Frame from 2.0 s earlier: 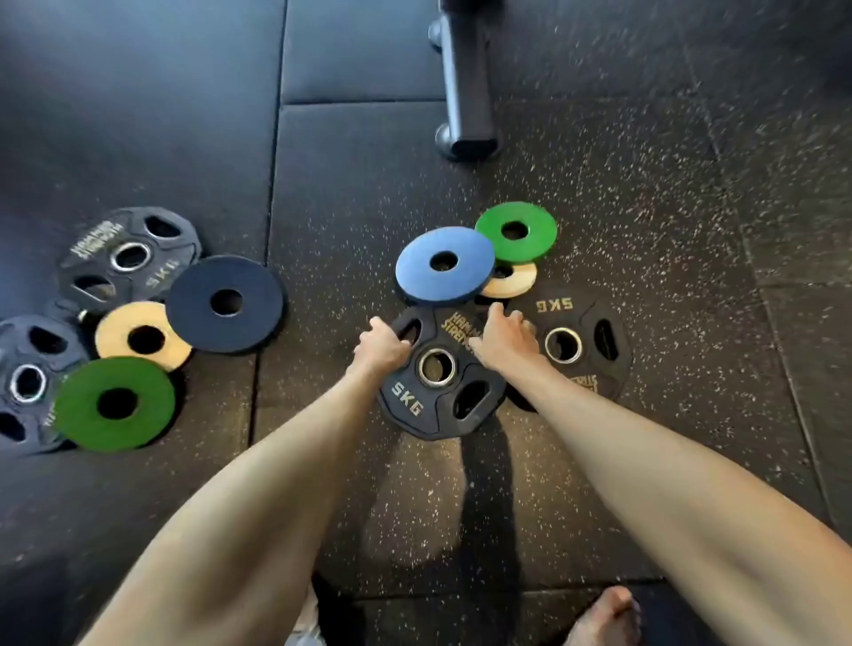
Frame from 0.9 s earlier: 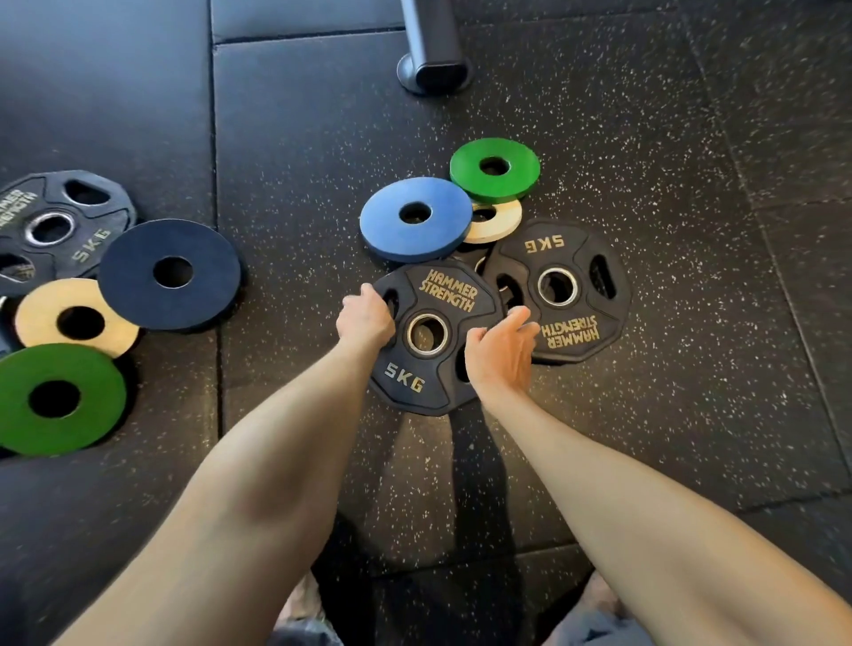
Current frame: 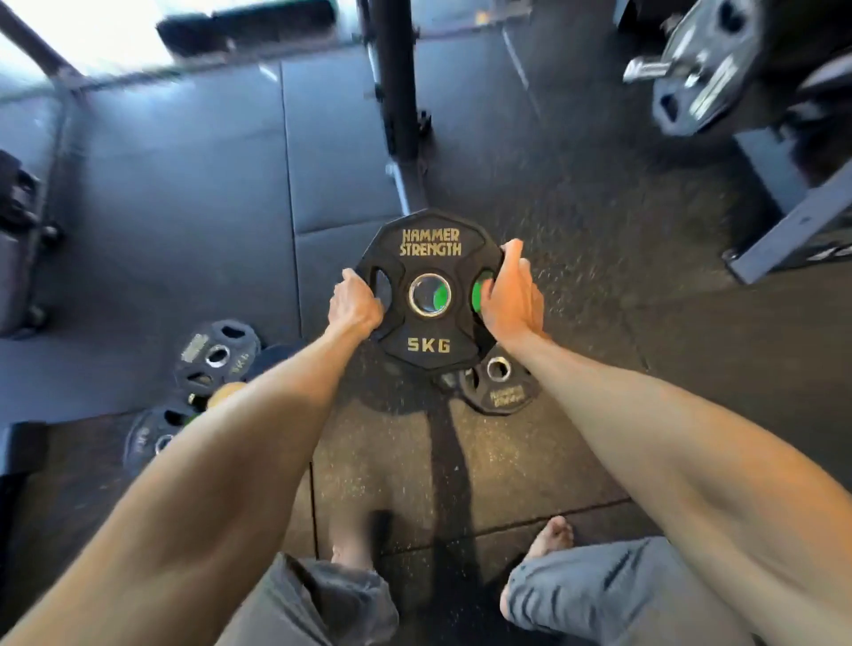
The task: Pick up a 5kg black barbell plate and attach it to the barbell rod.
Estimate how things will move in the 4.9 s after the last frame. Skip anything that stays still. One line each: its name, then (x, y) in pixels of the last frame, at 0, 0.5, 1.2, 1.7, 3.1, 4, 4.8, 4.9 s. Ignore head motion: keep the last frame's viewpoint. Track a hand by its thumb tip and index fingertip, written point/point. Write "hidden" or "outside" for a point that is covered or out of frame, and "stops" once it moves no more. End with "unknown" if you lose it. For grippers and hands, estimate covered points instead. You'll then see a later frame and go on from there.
black 5kg barbell plate: (429, 293) hidden hidden outside outside outside outside outside

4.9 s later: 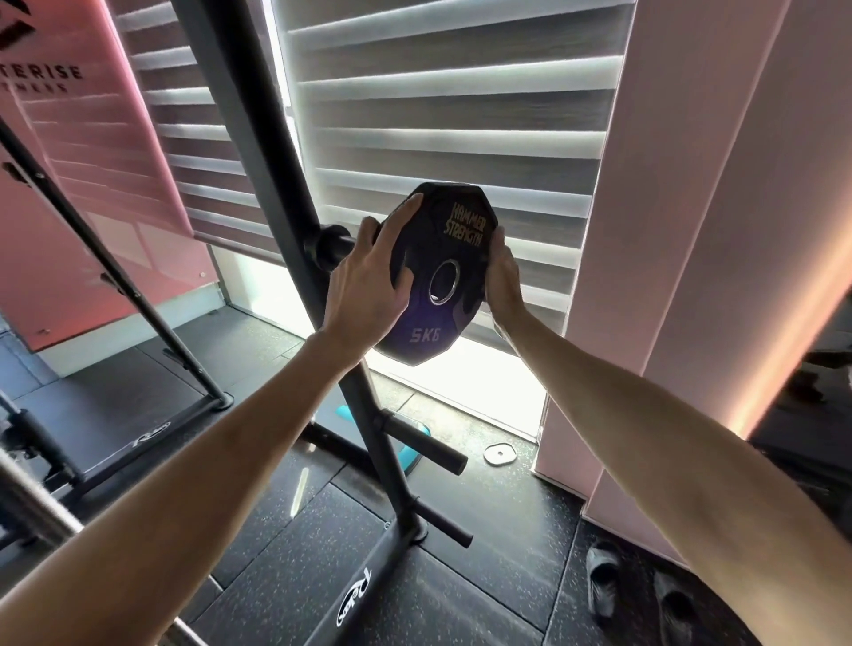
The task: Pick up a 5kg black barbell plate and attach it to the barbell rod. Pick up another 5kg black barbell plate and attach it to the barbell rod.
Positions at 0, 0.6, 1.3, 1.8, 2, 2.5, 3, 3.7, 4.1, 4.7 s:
black 5kg barbell plate: (442, 280) (428, 278) (356, 256) (340, 251) (345, 248) (316, 263) stops
left hand: (402, 260)/(409, 195) (444, 287)/(383, 228) (362, 265)/(306, 209) (325, 273)/(296, 195) (292, 266)/(259, 243) outside unknown
right hand: (493, 229)/(469, 245) (466, 237)/(481, 210) (388, 224)/(394, 209) (378, 225)/(390, 205) (374, 208)/(373, 177) outside outside unknown

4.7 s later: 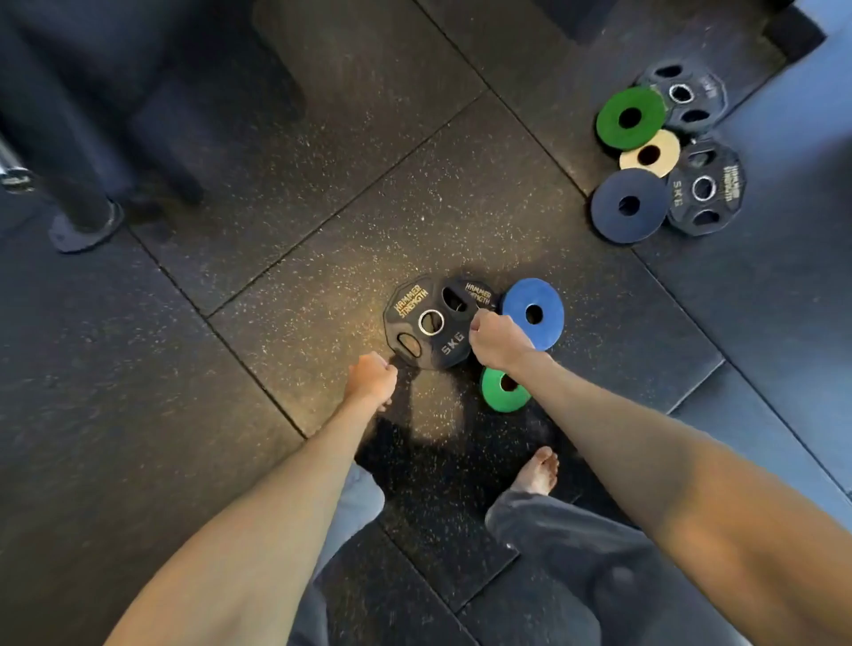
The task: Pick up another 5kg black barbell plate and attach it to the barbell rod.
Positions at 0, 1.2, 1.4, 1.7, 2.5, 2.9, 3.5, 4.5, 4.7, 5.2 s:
black 5kg barbell plate: (431, 322) (444, 284) (481, 241) outside hidden hidden hidden hidden hidden hidden
left hand: (388, 368)/(388, 373) (390, 294)/(357, 282) (397, 236)/(352, 214) unknown
right hand: (478, 329)/(478, 332) (484, 248)/(500, 226) (567, 202)/(594, 173) unknown

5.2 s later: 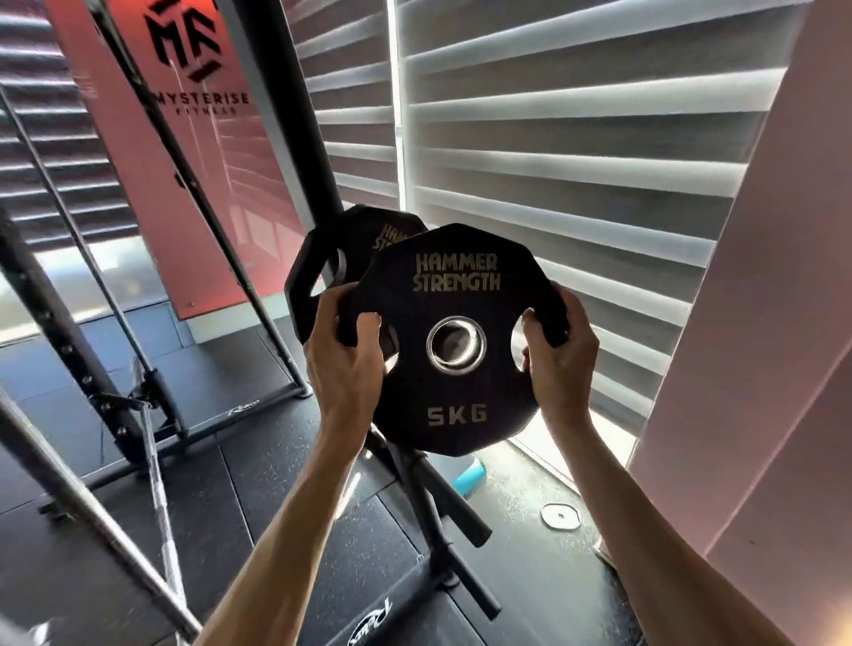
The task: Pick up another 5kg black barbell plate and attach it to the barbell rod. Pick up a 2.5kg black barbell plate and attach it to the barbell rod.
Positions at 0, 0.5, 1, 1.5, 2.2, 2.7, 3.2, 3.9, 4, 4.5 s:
black 5kg barbell plate: (455, 344) (454, 344) (412, 316) (389, 302) stops
left hand: (368, 311)/(367, 296) (367, 329)/(363, 305) (345, 322)/(303, 276) (327, 304)/(271, 267) outside outside outside outside outside outside
right hand: (528, 312)/(541, 284) (509, 310)/(518, 281) (461, 293)/(469, 253) (439, 281)/(454, 240) (327, 622)/(339, 632) outside outside outside outside outside

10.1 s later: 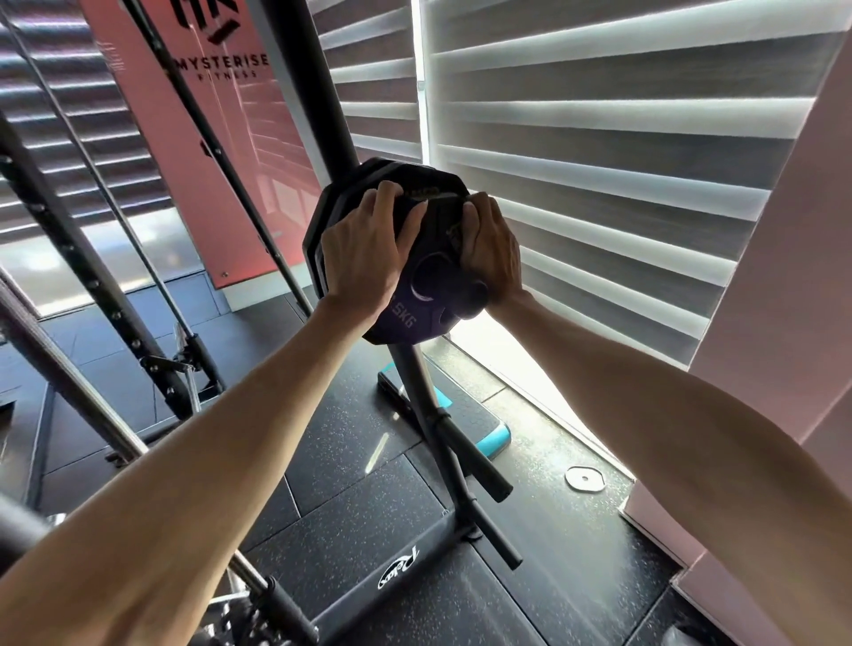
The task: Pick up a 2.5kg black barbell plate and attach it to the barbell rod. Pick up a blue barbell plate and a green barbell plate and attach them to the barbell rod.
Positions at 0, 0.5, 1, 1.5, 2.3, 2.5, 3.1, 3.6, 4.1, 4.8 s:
black 2.5kg barbell plate: (429, 276) (412, 293) hidden hidden hidden hidden hidden hidden hidden hidden
left hand: (417, 201)/(392, 203) (294, 213)/(295, 195) outside outside outside outside outside outside outside outside
right hand: (468, 210)/(464, 221) (370, 159)/(369, 162) outside outside outside outside outside outside outside outside

